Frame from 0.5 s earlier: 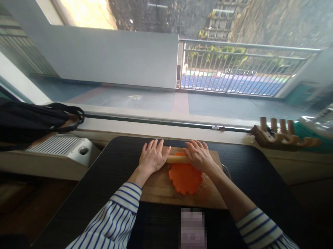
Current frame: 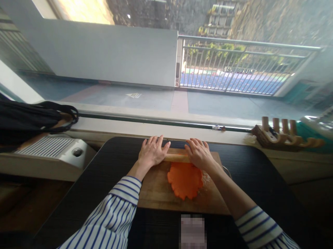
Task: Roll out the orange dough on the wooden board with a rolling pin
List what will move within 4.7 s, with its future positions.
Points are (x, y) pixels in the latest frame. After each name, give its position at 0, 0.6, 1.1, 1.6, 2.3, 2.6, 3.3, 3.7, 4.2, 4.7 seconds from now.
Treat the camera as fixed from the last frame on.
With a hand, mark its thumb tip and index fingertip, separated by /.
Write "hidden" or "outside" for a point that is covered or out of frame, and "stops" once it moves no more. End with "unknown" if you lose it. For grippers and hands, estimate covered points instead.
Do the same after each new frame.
wooden rolling pin: (176, 158) (177, 154) (176, 164) (177, 159) (178, 156) (179, 155) (180, 152) (178, 156) (177, 164) (170, 178)
left hand: (169, 144)/(163, 136) (169, 137)/(164, 134) (166, 152)/(162, 144) (168, 144)/(165, 137) (171, 137)/(168, 132) (172, 136)/(168, 132) (172, 133)/(169, 136) (170, 141)/(168, 142) (168, 161)/(164, 153) (161, 184)/(160, 177)
right hand: (187, 146)/(185, 142) (189, 141)/(187, 141) (188, 155)/(185, 148) (189, 151)/(187, 145) (192, 147)/(189, 143) (193, 145)/(190, 142) (194, 140)/(191, 139) (190, 147)/(188, 143) (188, 161)/(187, 153) (185, 179)/(184, 174)

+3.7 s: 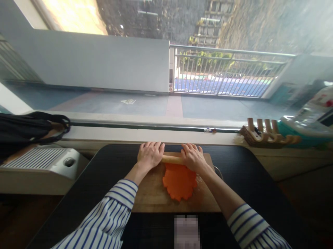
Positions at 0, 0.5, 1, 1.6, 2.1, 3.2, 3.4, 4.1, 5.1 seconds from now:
wooden rolling pin: (172, 160) (170, 167) (164, 181) (162, 180) (167, 172) (164, 199) (165, 192) (168, 183) (176, 190)
left hand: (164, 145)/(161, 147) (161, 165)/(158, 157) (155, 188)/(154, 182) (159, 180)/(153, 163) (158, 165)/(153, 154) (161, 214)/(156, 189) (162, 205)/(156, 180) (161, 189)/(158, 177) (171, 198)/(167, 189)
right hand: (183, 150)/(181, 146) (181, 163)/(180, 156) (178, 181)/(177, 176) (173, 175)/(171, 165) (174, 160)/(170, 155) (178, 210)/(172, 188) (176, 200)/(173, 179) (176, 187)/(172, 176) (189, 191)/(186, 185)

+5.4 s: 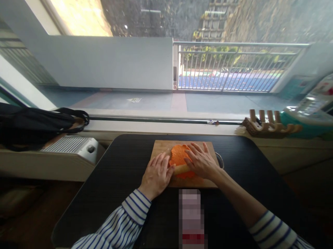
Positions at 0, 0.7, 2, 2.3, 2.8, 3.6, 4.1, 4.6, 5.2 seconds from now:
wooden rolling pin: (181, 169) (182, 179) (182, 175) (184, 168) (183, 168) (184, 167) (184, 170) (185, 164) (184, 168)
left hand: (174, 167)/(170, 158) (181, 188)/(177, 166) (180, 180)/(176, 161) (179, 164)/(174, 151) (179, 161)/(175, 150) (180, 157)/(175, 147) (180, 162)/(175, 151) (180, 150)/(175, 143) (175, 170)/(178, 164)
right hand: (186, 158)/(185, 152) (191, 176)/(189, 161) (192, 171)/(192, 159) (190, 157)/(190, 148) (190, 155)/(189, 147) (193, 155)/(192, 147) (194, 161)/(192, 152) (194, 151)/(192, 145) (200, 159)/(196, 152)

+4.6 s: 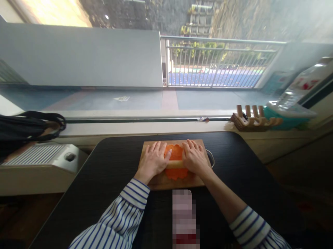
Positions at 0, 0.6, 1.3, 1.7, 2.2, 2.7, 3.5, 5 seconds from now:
wooden rolling pin: (176, 165) (175, 169) (179, 163) (179, 166) (181, 160) stops
left hand: (170, 152)/(165, 144) (165, 173)/(168, 166) (174, 159)/(172, 147) (174, 163)/(172, 151) (176, 152)/(172, 142) stops
right hand: (185, 151)/(183, 145) (190, 159)/(187, 151) (192, 153)/(189, 146) (192, 157)/(190, 150) (192, 148)/(189, 143) (191, 151)/(189, 146) (189, 149)/(189, 142) (188, 150)/(188, 145)

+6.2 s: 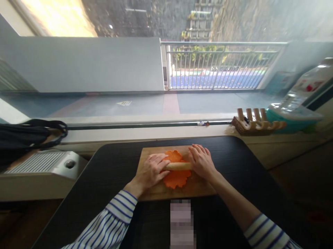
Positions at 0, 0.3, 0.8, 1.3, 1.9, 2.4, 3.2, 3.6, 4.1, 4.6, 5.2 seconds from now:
wooden rolling pin: (178, 167) (176, 163) (172, 159) (171, 154) (173, 162) (171, 154) (173, 161) (172, 155) (172, 154) (173, 163) (172, 154)
left hand: (170, 171)/(171, 164) (170, 168)/(168, 163) (168, 160)/(165, 147) (165, 147)/(161, 140) (172, 165)/(168, 150) (167, 150)/(163, 141) (172, 167)/(168, 153) (168, 153)/(163, 143) (168, 152)/(163, 143) (175, 173)/(169, 155) (168, 151)/(162, 142)
right hand: (190, 153)/(188, 149) (188, 154)/(186, 148) (181, 146)/(180, 141) (178, 139)/(178, 136) (184, 151)/(184, 145) (179, 140)/(178, 136) (185, 150)/(183, 146) (179, 141)/(177, 137) (179, 141)/(178, 139) (185, 152)/(184, 148) (178, 139)/(176, 136)

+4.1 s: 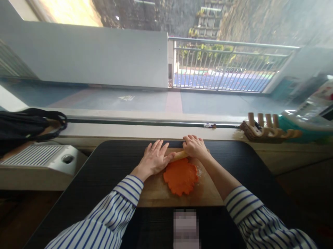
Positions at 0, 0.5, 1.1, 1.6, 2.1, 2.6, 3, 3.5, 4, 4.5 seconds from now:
wooden rolling pin: (177, 156) (178, 166) (176, 156) (177, 162) (176, 162) (176, 156) (177, 164) (175, 160) (175, 154) (176, 163)
left hand: (173, 154)/(167, 144) (180, 178)/(174, 157) (173, 153)/(167, 142) (178, 166)/(171, 150) (177, 164)/(170, 149) (173, 151)/(167, 142) (179, 171)/(172, 152) (177, 161)/(169, 147) (171, 146)/(165, 139) (176, 164)/(169, 150)
right hand: (185, 142)/(183, 140) (191, 155)/(189, 150) (184, 141)/(182, 137) (189, 150)/(187, 145) (188, 149)/(186, 145) (184, 141)/(183, 138) (190, 154)/(188, 148) (186, 148)/(184, 144) (183, 140)/(182, 139) (187, 152)/(186, 147)

